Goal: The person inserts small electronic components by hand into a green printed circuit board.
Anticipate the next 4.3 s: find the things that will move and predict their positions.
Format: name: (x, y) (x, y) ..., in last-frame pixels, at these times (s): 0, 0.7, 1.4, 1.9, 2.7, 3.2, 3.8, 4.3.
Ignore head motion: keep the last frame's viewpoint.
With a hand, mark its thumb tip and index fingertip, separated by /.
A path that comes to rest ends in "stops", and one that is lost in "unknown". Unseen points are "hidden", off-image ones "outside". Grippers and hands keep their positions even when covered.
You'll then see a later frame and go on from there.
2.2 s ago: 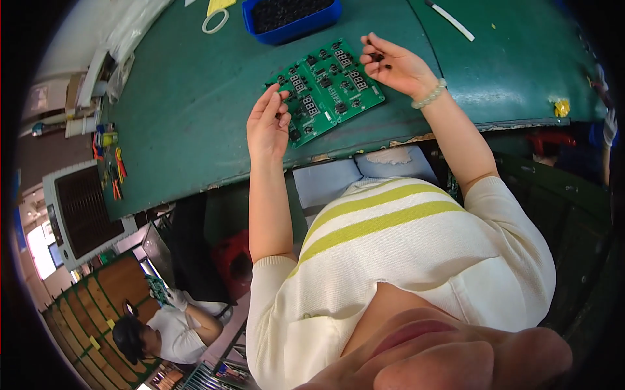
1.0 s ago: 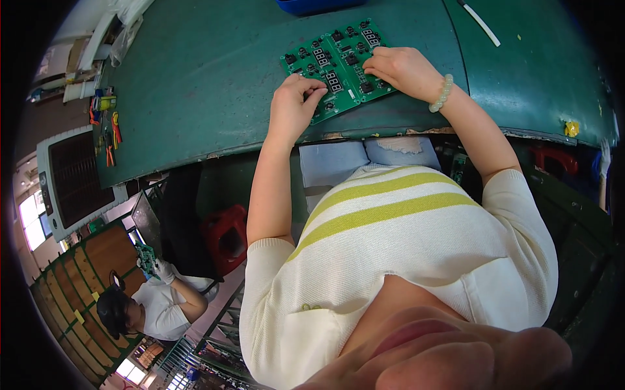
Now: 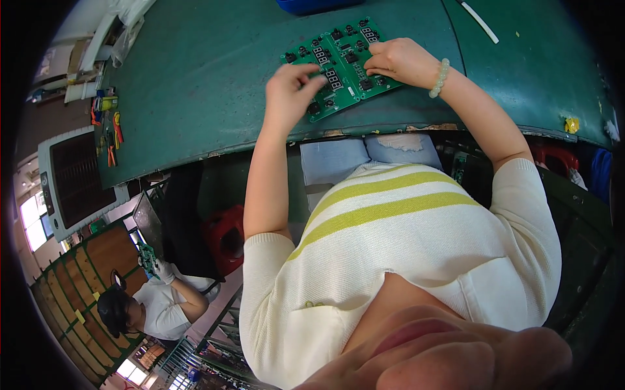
handful of small black components: hidden (419, 42) (417, 73) hidden hidden hidden hidden hidden
left hand: (312, 81)/(317, 76) (323, 101)/(326, 94) (335, 113)/(334, 105) (334, 112)/(336, 103) (334, 112)/(338, 106) (338, 115)/(324, 98) (338, 114)/(336, 110) (330, 117)/(335, 112)
right hand: (376, 74)/(376, 69) (414, 27)/(402, 22) (420, 59)/(406, 59) (418, 76)/(410, 73) (393, 91)/(399, 84) (391, 93)/(395, 88) (397, 81)/(395, 78) outside

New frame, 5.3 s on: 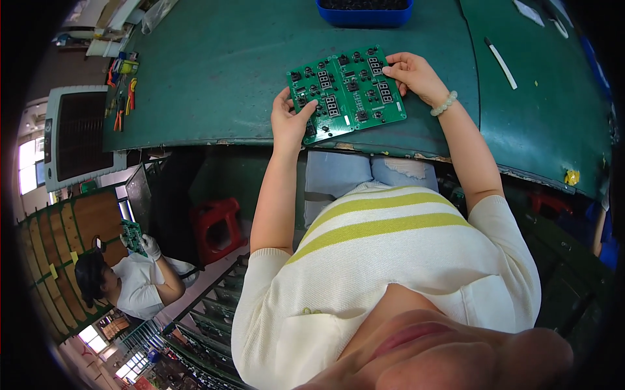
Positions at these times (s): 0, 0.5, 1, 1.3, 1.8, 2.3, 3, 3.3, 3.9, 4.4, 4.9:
green circuit board with digit displays: (347, 94) (349, 89) (323, 78) (282, 80) (268, 113) stops
left hand: (315, 103)/(294, 90) (308, 97)/(287, 88) (294, 113)/(280, 98) (298, 117)/(282, 102) (310, 118)/(291, 102) (151, 375)/(145, 375) unknown
right hand: (386, 70)/(386, 64) (389, 62)/(386, 57) (392, 49)/(396, 52) (399, 54)/(408, 66) (396, 54)/(403, 60) (322, 70)/(329, 66) (229, 166)/(236, 157) (205, 173)/(211, 163) (192, 132)/(200, 122) (195, 128)/(200, 123) (171, 190)/(174, 191)

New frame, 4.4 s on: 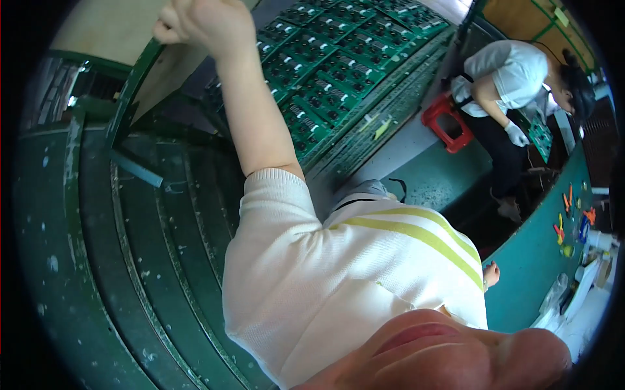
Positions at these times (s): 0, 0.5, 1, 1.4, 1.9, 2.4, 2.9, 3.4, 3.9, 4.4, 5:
green circuit board with digit displays: (433, 337) (433, 337) (433, 337) (433, 337) (433, 337) (433, 337) (416, 330) (420, 329) (416, 334) (479, 304) outside
green circuit board with digit displays: hidden hidden hidden (508, 268) (508, 268) (508, 268) (508, 268) (502, 276) (459, 318) stops
large green-framed plywood tray: (166, 68) (159, 92) (188, 80) (298, 39) (321, 47) (326, 64) stops
left hand: outside outside (266, 0)/outside (314, 58)/(313, 46) (333, 97)/(330, 85) (382, 101)/(376, 80) (487, 260)/(489, 248) (484, 264)/(490, 258) (446, 287)/(450, 281) (468, 275)/(473, 276) outside
right hand: (494, 265)/(493, 266) (503, 220)/(501, 218) (476, 198)/(473, 194) (471, 221)/(470, 217) (468, 245)/(466, 240) (452, 292)/(452, 290) (392, 333)/(382, 342) (393, 325)/(393, 325) (391, 328)/(391, 328) (442, 308)/(443, 307) (467, 210)/(467, 206)

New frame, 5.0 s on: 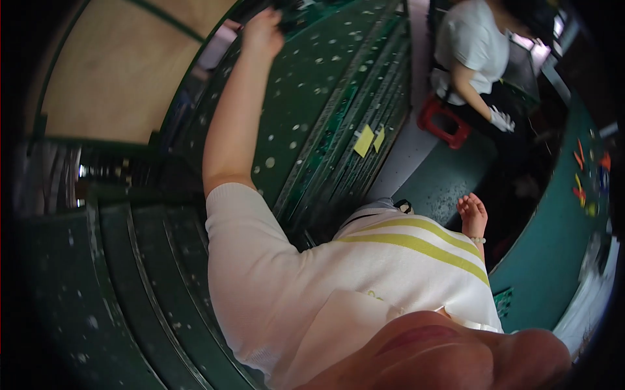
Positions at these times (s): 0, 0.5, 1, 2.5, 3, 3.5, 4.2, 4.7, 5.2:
green circuit board with digit displays: (298, 14) (204, 124) (203, 119) hidden hidden hidden hidden hidden hidden
green circuit board with digit displays: (503, 304) (503, 304) (503, 304) (503, 304) (503, 304) (503, 304) (474, 319) (458, 327) (446, 335)
left hand: (278, 14)/(279, 6) (187, 149)/(189, 150) (213, 127)/(199, 125) (418, 243)/(424, 247) (433, 253)/(435, 257) (468, 257)/(475, 266) (453, 319)/(465, 322) (436, 324)/(445, 331) (422, 335)/(425, 342)
right hand: (472, 200)/(471, 196) (472, 184)/(471, 181) (469, 188)/(468, 185) (453, 360)/(456, 362) (478, 346)/(478, 351) (460, 354)/(455, 357) (463, 351)/(462, 356) (462, 352)/(459, 354) (467, 369)/(464, 367)

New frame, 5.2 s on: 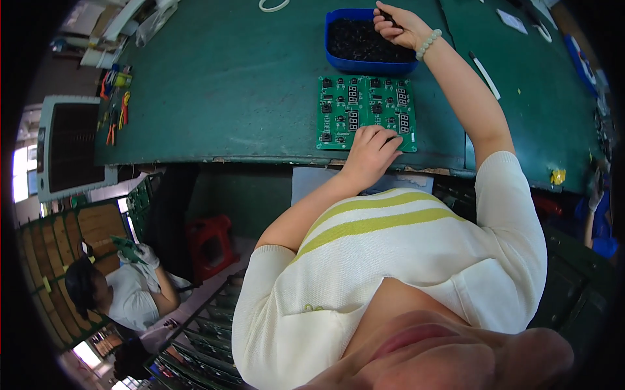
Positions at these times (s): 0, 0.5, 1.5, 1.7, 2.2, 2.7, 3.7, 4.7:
handful of small black components: (390, 19) (352, 84) (386, 75) (402, 53) hidden hidden (389, 28) (431, 89)
handful of small black components: hidden hidden (334, 104) (312, 102) hidden hidden (340, 32) (319, 69)
left hand: (397, 156)/(402, 143) (334, 77)/(350, 74) (327, 90)/(336, 85) (310, 79)/(322, 79) (365, 55)/(353, 45) (368, 43)/(359, 40) (350, 9)/(353, 20) (330, 52)/(331, 54)
right hand: (379, 7)/(381, 15) (364, 44)/(355, 63) (391, 59)/(381, 64) (397, 39)/(386, 34) (372, 51)/(378, 43) (370, 35)/(371, 37) (380, 9)/(373, 18) (424, 74)/(418, 73)

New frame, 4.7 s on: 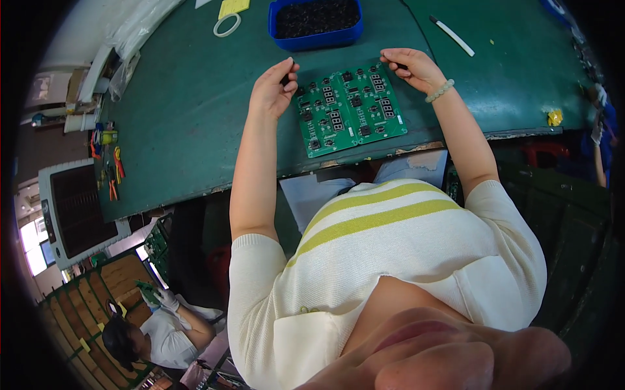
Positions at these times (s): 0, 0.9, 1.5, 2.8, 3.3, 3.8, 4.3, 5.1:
handful of small black components: (401, 66) hidden hidden hidden hidden (399, 72) (404, 82) (397, 91)
handful of small black components: (285, 80) hidden hidden (285, 117) (283, 122) (282, 127) hidden hidden
left hand: (290, 60)/(292, 61) (315, 91)/(309, 87) (315, 92)/(311, 89) (284, 100)/(289, 95) (302, 109)/(305, 106) (278, 112)/(284, 109) (294, 109)/(297, 103) (311, 115)/(304, 111)
right hand: (389, 53)/(384, 54) (380, 66)/(378, 64) (387, 68)/(383, 65) (384, 68)/(380, 64) (375, 70)/(371, 67) (391, 59)/(378, 57) (395, 69)/(383, 68) (389, 75)/(382, 79)

